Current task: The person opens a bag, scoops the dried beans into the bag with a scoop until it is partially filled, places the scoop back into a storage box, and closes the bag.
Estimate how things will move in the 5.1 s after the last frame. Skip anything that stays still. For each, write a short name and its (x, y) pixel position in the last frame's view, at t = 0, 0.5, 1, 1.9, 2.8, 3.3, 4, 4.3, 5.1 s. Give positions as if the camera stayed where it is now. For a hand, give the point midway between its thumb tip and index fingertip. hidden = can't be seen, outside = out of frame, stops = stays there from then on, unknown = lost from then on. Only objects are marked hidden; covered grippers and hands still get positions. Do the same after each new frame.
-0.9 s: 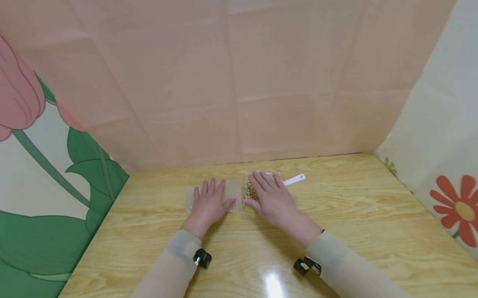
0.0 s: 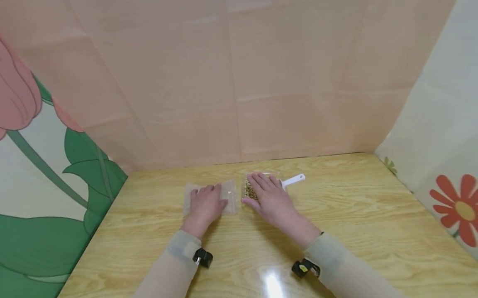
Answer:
clear plastic zip bag: (211, 198) (212, 198) (215, 194) (222, 193) stops
left hand: (232, 193) (229, 193) (230, 187) (236, 186) (237, 184) (239, 182) (239, 188) stops
right hand: (255, 188) (256, 188) (252, 187) (249, 188) stops

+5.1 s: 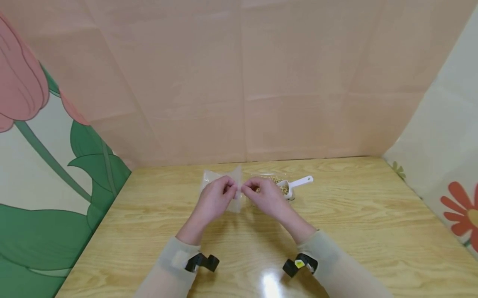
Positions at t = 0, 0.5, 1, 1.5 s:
left hand: (244, 189) (235, 189) (225, 184) (229, 182)
right hand: (251, 189) (257, 189) (265, 188) (262, 188)

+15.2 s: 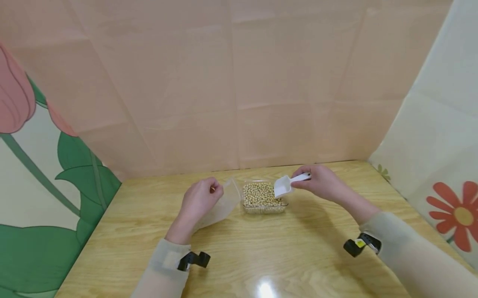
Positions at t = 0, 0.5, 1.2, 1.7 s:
white plastic scoop: (289, 183) (283, 187) (280, 192) (279, 193)
right hand: (301, 182) (293, 188) (290, 192) (289, 193)

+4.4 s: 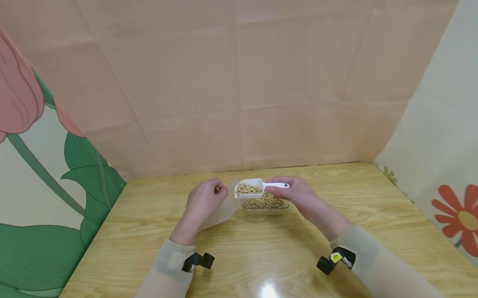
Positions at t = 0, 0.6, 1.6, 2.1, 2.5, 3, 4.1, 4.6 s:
white plastic scoop: (261, 187) (256, 189) (253, 189) (265, 183) (277, 181) (288, 184) (281, 193) (278, 194)
right hand: (274, 188) (268, 188) (265, 188) (278, 183) (289, 182) (300, 184) (291, 192) (290, 194)

